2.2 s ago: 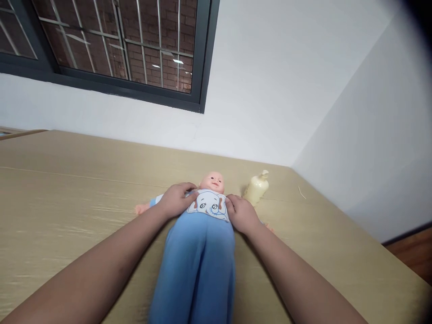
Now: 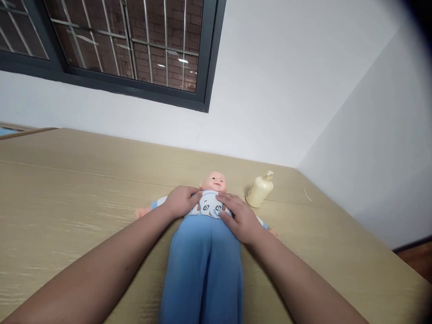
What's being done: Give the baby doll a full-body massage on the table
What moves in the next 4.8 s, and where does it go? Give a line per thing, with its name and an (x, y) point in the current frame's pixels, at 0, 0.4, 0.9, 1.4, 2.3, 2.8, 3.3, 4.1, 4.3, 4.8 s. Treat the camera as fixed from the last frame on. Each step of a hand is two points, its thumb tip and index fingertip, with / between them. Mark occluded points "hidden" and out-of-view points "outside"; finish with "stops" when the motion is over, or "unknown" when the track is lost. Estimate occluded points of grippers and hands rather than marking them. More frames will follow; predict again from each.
left hand: (203, 193)/(199, 206) (206, 194)/(209, 191) (232, 259)/(249, 238) (207, 194)/(208, 198) (203, 192)/(206, 196) (184, 208)/(188, 196) (155, 213)/(152, 205) (153, 201)/(151, 207) (151, 200)/(149, 206) (146, 197)/(150, 202)
right hand: (221, 212)/(216, 197) (230, 198)/(228, 208) (229, 200)/(228, 208) (229, 199)/(227, 208) (218, 208)/(219, 192) (235, 214)/(236, 206) (260, 234)/(261, 226) (267, 219)/(265, 219) (264, 218)/(266, 218) (266, 206)/(262, 210)

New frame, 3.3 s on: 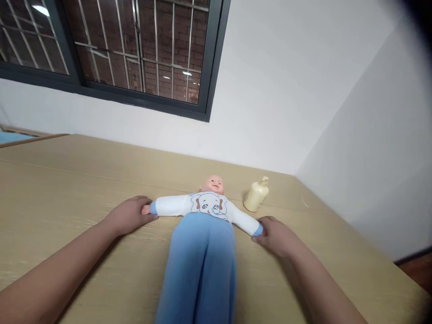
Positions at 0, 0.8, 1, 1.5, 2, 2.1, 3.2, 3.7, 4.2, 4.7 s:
left hand: (158, 213)/(155, 207) (157, 201)/(155, 207) (155, 201)/(153, 207) (151, 198)/(154, 204) (154, 200)/(149, 209) (154, 199)/(149, 208) (153, 199)/(153, 205) (154, 204)/(155, 205) unknown
right hand: (257, 236)/(258, 228) (262, 221)/(261, 222) (260, 220)/(262, 221) (262, 209)/(258, 213) (259, 216)/(262, 217) (260, 213)/(262, 217) (263, 210)/(258, 214) (258, 220)/(261, 219) (263, 213)/(260, 216) (261, 220)/(261, 217)

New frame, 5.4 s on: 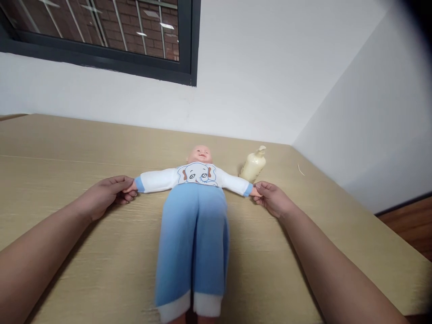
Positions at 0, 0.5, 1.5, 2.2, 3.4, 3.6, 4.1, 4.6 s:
right hand: (255, 184)/(254, 189) (251, 195)/(254, 189) (255, 190)/(252, 187) (255, 185)/(250, 186) (252, 188)/(250, 186) (250, 191)/(251, 188) (253, 183)/(252, 188) (252, 191)/(252, 189)

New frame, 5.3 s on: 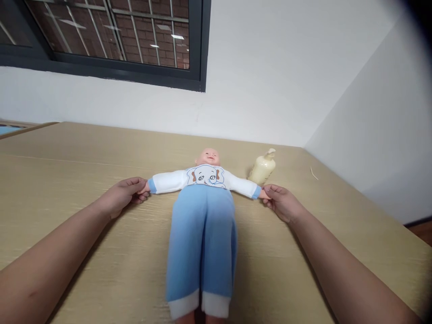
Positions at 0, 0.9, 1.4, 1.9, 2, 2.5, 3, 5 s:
left hand: (150, 183)/(148, 191) (156, 185)/(157, 179) (167, 188)/(166, 171) (177, 207)/(192, 186) (177, 210)/(194, 188) (176, 202)/(183, 183) (162, 184)/(162, 179) (163, 181)/(165, 183)
right hand: (264, 187)/(263, 193) (259, 195)/(260, 194) (254, 188)/(255, 181) (233, 215)/(231, 189) (231, 218)/(227, 193) (234, 211)/(232, 187) (253, 189)/(250, 182) (250, 193)/(242, 188)

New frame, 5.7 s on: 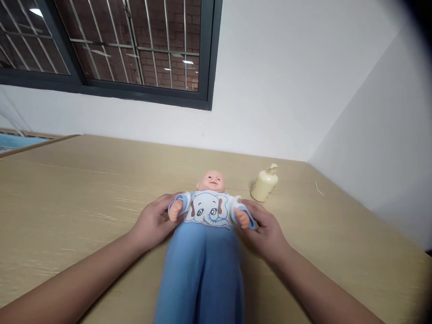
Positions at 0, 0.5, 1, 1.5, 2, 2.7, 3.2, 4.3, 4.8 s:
baby doll in white top and blue pants: (207, 233) (208, 234) (206, 230) (207, 224) (208, 231) (209, 234) (208, 228) (210, 236) (210, 237)
left hand: (183, 212)/(187, 200) (179, 218)/(196, 201) (176, 198)/(177, 198) (173, 195)/(174, 195) (182, 208)/(186, 197) (182, 218)/(196, 201) (174, 194)/(175, 195) (185, 218)/(194, 201) (184, 217)/(196, 201)
right hand: (240, 222)/(237, 204) (244, 231)/(227, 211) (248, 212)/(247, 201) (251, 205)/(250, 198) (242, 215)/(242, 198) (244, 229)/(228, 207) (252, 205)/(252, 196) (242, 226)/(233, 204) (244, 226)/(231, 204)

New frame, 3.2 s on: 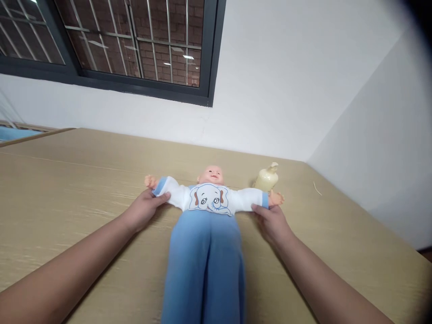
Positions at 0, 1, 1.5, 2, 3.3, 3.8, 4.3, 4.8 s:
baby doll in white top and blue pants: (207, 225) (209, 233) (210, 234) (209, 225) (210, 233) (209, 230) (209, 222) (210, 225)
left hand: (174, 190)/(175, 192) (184, 214)/(194, 197) (183, 213)/(196, 198) (177, 192)/(175, 193) (184, 218)/(199, 202) (181, 201)/(184, 192) (176, 189)/(177, 191) (182, 196)/(182, 190)
right hand: (252, 203)/(252, 194) (242, 223)/(234, 202) (244, 224)/(231, 201) unknown

